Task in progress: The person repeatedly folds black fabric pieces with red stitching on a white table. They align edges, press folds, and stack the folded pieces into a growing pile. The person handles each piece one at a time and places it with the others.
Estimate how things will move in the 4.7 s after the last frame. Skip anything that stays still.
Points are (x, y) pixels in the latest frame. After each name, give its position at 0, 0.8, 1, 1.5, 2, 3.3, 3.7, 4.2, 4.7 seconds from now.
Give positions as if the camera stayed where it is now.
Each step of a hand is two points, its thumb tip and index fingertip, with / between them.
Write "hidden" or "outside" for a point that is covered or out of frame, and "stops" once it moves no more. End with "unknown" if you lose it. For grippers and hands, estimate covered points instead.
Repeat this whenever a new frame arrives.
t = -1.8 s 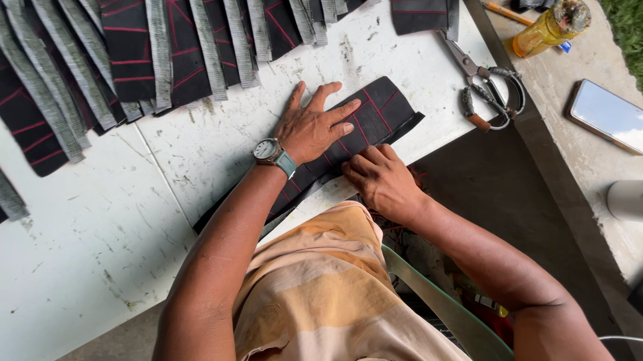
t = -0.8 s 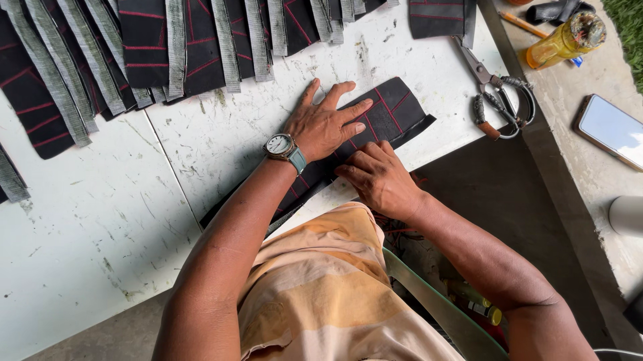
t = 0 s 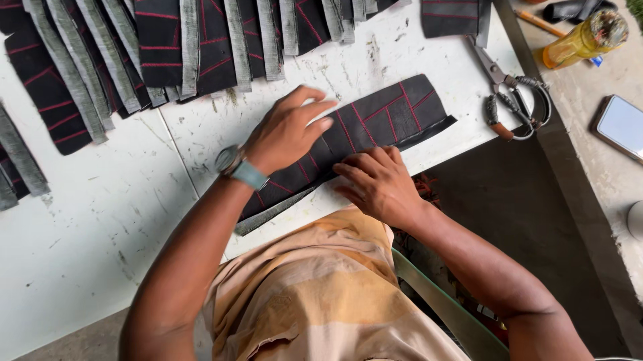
black two-panel fabric piece with red stitching: (337, 145) (328, 139) (329, 139) (329, 139) (328, 137) (336, 141) (351, 131) (350, 125) (355, 119)
left hand: (328, 123)/(334, 104) (318, 158)/(324, 136) (317, 160)/(324, 139) (318, 159)/(325, 139) (311, 156)/(328, 137) (304, 165)/(315, 140) (308, 164)/(326, 128) (310, 155)/(325, 124) (309, 156)/(317, 125)
right hand: (340, 190)/(336, 167) (340, 169)/(332, 161) (349, 177)/(333, 167) (334, 192)/(320, 163) (328, 178)/(315, 175) (317, 201)/(300, 185) (301, 184)/(290, 176) (303, 184)/(298, 182) (308, 205)/(301, 177)

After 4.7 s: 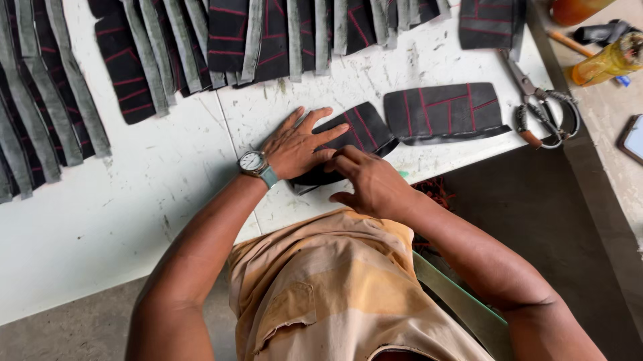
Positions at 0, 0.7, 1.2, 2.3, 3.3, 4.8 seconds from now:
black two-panel fabric piece with red stitching: (384, 122) (381, 124) (380, 124) (369, 127) (374, 133) (371, 126)
left hand: (336, 157)/(346, 127) (336, 158)/(344, 130) (334, 162)/(344, 132) (342, 197)/(350, 174) (365, 189)/(372, 161) (365, 194)/(362, 163)
right hand: (335, 202)/(330, 175) (317, 210)/(311, 191) (302, 203)/(304, 199) (380, 177)/(367, 153) (392, 150)/(386, 119) (392, 154)/(373, 142)

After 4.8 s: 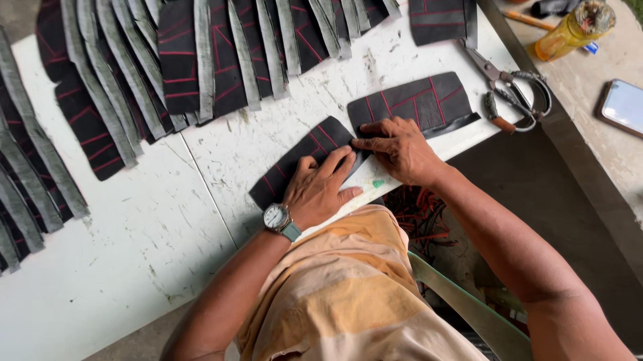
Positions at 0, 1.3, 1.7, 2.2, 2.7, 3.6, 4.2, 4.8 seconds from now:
black two-panel fabric piece with red stitching: (350, 126) (354, 124) (353, 127) (355, 121) (368, 125) (356, 139) (358, 139) (351, 145)
left hand: (351, 195)/(345, 164) (334, 218)/(331, 183) (313, 158)/(327, 138) (318, 151)/(332, 135) (317, 166)/(328, 149) (364, 181)/(360, 131) (359, 184)/(357, 138) (353, 189)/(349, 145)
right hand: (374, 152)/(353, 143) (379, 151)/(358, 140) (366, 175)/(360, 137) (290, 267)/(272, 234) (314, 268)/(294, 245) (381, 176)/(374, 149) (411, 180)/(409, 145) (420, 185)/(428, 150)

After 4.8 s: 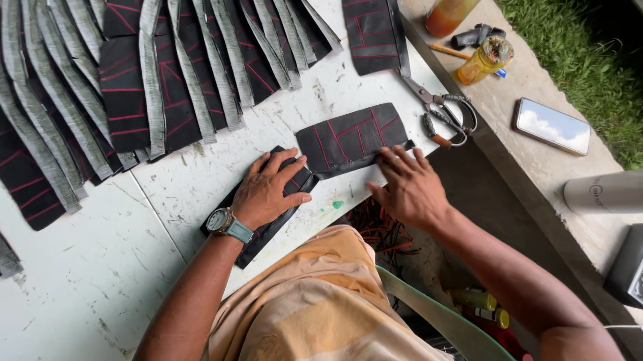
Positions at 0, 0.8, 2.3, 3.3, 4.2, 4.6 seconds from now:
black two-panel fabric piece with red stitching: (303, 157) (304, 157) (296, 152) (299, 162) (307, 167) (315, 143)
left hand: (310, 198)/(302, 158) (306, 200)/(297, 156) (303, 159)/(307, 134) (290, 190)/(261, 152) (294, 199)/(266, 172) (300, 165)/(283, 142)
right hand: (370, 187)/(374, 155) (364, 183)/(359, 171) (396, 174)/(397, 144) (392, 144)/(408, 124) (368, 154)/(367, 127) (372, 148)/(371, 117)

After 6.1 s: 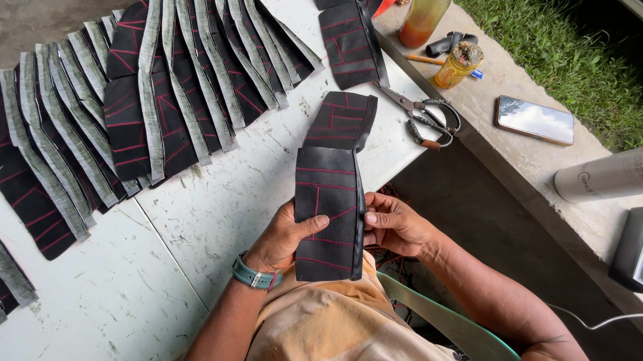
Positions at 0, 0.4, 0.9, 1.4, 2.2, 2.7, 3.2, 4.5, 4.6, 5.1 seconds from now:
black two-panel fabric piece with red stitching: (329, 152) (326, 146) (326, 147) (223, 116) (301, 136) (311, 145) (313, 141) (282, 185) (283, 183) (282, 175)
black two-panel fabric piece with red stitching: (347, 30) (347, 30) (347, 30) (347, 30) (347, 30) (347, 30) (347, 30) (347, 30) (347, 30) outside
left hand: (326, 218)/(333, 200) (328, 211)/(334, 193) (331, 207)/(333, 186) (256, 175)/(250, 148) (318, 210)/(313, 178) (323, 215)/(322, 185) (328, 216)/(324, 181) (242, 210)/(229, 182) (262, 199)/(252, 175) (285, 181)/(283, 167)
right hand: (366, 214)/(358, 208) (367, 207)/(360, 196) (363, 207)/(345, 194) (388, 197)/(380, 180) (355, 204)/(360, 188) (345, 214)/(329, 197) (353, 214)/(332, 199) (386, 150)/(373, 138) (377, 99)/(391, 75) (378, 4)/(382, 9)

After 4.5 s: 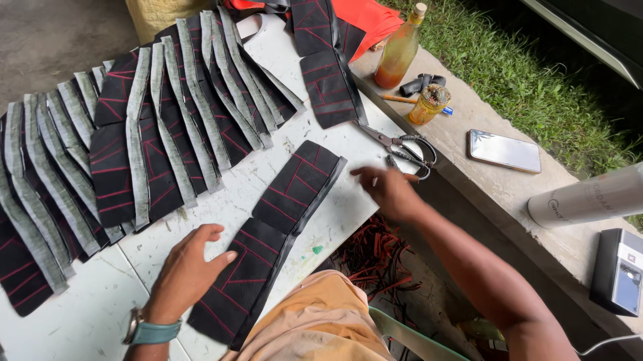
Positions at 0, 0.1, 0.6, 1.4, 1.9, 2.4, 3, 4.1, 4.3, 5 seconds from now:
black two-panel fabric piece with red stitching: (271, 227) (272, 225) (273, 220) (256, 211) stops
black two-panel fabric piece with red stitching: (320, 54) (320, 54) (318, 43) (320, 183) (319, 190) (315, 171) (312, 177) (300, 173) (300, 182) (304, 236)
left hand: (232, 254)/(219, 227) (251, 242)/(242, 219) (274, 223)/(272, 209) (308, 222)/(316, 201) (315, 211)/(317, 203) (313, 204)/(317, 195) (317, 216)/(321, 210) (309, 234)/(313, 220) (307, 244)/(310, 227) (301, 218)/(307, 214)
right hand: (368, 188)/(356, 177) (357, 141)/(368, 120) (353, 60)/(356, 64) (354, 198)/(355, 188) (347, 207)/(364, 196) (346, 209)/(350, 194) (338, 213)/(344, 197) (337, 236)/(338, 210) (335, 224)/(334, 203) (340, 220)/(337, 197)

